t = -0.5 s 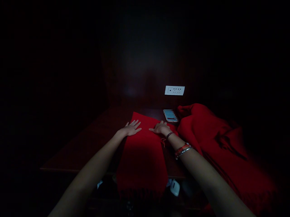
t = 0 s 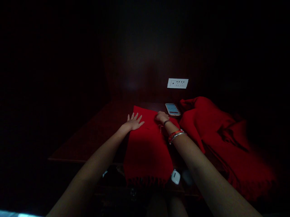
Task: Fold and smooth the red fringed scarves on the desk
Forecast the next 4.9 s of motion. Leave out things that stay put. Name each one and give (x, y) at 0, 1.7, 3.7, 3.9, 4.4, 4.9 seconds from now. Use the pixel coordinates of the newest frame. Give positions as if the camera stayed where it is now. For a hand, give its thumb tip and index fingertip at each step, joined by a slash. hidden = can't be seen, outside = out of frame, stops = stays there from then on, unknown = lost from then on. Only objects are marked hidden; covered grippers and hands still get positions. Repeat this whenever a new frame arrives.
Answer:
red fringed scarf: (149, 133) (150, 134) (156, 130) (155, 130) (139, 126) (141, 129)
left hand: (145, 122)/(142, 116) (141, 118)/(132, 115) (138, 123)/(136, 121) (144, 123)/(144, 121) (102, 82)/(108, 88) (120, 119)/(116, 115)
right hand: (156, 119)/(158, 116) (149, 115)/(147, 112) (184, 117)/(181, 112) (180, 117)/(178, 112) unknown

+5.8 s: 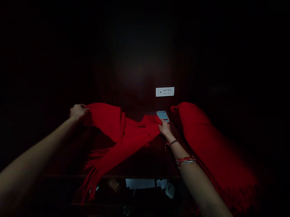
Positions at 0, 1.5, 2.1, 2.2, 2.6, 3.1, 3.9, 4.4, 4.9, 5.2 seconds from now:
red fringed scarf: (129, 134) (138, 138) (140, 136) (139, 136) (138, 140) (145, 138) (151, 139) stops
left hand: (90, 110)/(88, 110) (138, 145)/(136, 135) (138, 128)/(139, 121) (136, 128)/(137, 120) (131, 150)/(135, 143) (139, 137)/(142, 134) (149, 136)/(147, 129) (148, 135)/(143, 128) (146, 134)/(145, 127) (141, 131)/(142, 126)
right hand: (158, 126)/(157, 119) (152, 147)/(151, 147) (144, 136)/(151, 125) (144, 137)/(151, 125) (159, 162)/(156, 154) (166, 131)/(166, 126) (164, 140)/(167, 134) (164, 134)/(165, 128) (164, 133)/(165, 128) (166, 134)/(166, 130)

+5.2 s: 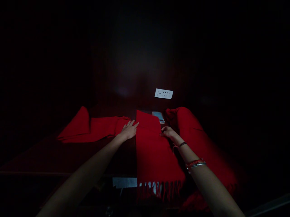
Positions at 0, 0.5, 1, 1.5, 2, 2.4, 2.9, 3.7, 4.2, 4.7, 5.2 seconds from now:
red fringed scarf: (146, 136) (147, 137) (144, 135) (143, 136) (142, 136) (142, 136) (141, 137) (141, 137) (140, 137) (141, 136) (138, 135)
left hand: (137, 129)/(138, 123) (140, 130)/(140, 125) (138, 130)/(138, 126) (136, 128)/(136, 125) (133, 126)/(136, 123) (137, 128)/(138, 122) (137, 126)/(137, 124) (138, 129)/(135, 127) (136, 126)/(142, 120) (136, 125)/(137, 121) (87, 125)/(76, 117)
right hand: (161, 134)/(162, 130) (162, 135)/(161, 129) (149, 134)/(150, 128) (159, 133)/(159, 127) (161, 135)/(160, 129) (158, 132)/(156, 125) (150, 134)/(150, 129) (144, 134)/(144, 128) unknown

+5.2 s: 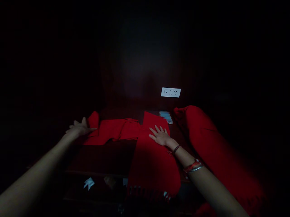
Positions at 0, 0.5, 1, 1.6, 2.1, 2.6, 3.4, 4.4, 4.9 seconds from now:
red fringed scarf: (145, 136) (141, 135) (151, 140) (153, 139) (164, 136) (156, 140) (154, 139) (154, 139) (158, 138)
left hand: (97, 127)/(89, 119) (118, 89)/(118, 84) (135, 127)/(133, 118) (152, 103)/(151, 98) (145, 130)/(145, 123) (139, 126)/(142, 123) (135, 123)/(137, 123) (134, 123)/(136, 120) (139, 118)/(143, 116)

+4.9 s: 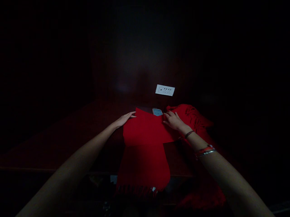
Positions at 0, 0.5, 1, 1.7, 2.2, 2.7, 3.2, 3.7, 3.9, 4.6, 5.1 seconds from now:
red fringed scarf: (150, 135) (151, 134) (150, 138) (150, 133) (149, 132) (148, 134) (146, 137) (143, 136) (142, 137) (142, 136) (142, 134)
left hand: (132, 113)/(136, 112) (132, 115)/(137, 114) (133, 121)/(136, 118) (130, 121)/(133, 118) (130, 123)/(133, 119) (127, 121)/(130, 120) (130, 121)/(133, 118) (126, 119)/(127, 116) (132, 120)/(134, 115) (134, 126)/(135, 121) (127, 133)/(131, 125)
right hand: (163, 121)/(163, 114) (179, 111)/(179, 111) (161, 119)/(161, 116) (171, 116)/(169, 115) (132, 149)/(130, 138) (123, 148)/(122, 147) (154, 128)/(155, 120) (158, 131)/(157, 125) (154, 132)/(154, 121) (169, 139)/(165, 139) (145, 150)/(140, 143)

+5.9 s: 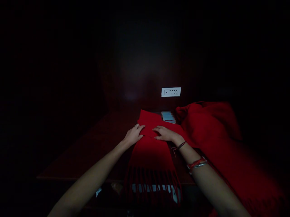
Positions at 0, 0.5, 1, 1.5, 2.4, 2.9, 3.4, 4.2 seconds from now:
left hand: (142, 135)/(145, 126) (137, 135)/(142, 126) (136, 133)/(141, 125) (137, 134)/(143, 130) (138, 132)/(140, 132) (141, 136)/(143, 128) (140, 137)/(142, 129) (145, 140)/(145, 128)
right hand: (155, 138)/(152, 130) (159, 130)/(154, 128) (159, 137)/(162, 135) (166, 137)/(165, 135) (158, 133)/(157, 127) (166, 127)/(166, 125) (166, 122)/(164, 120) (161, 135)/(161, 127)

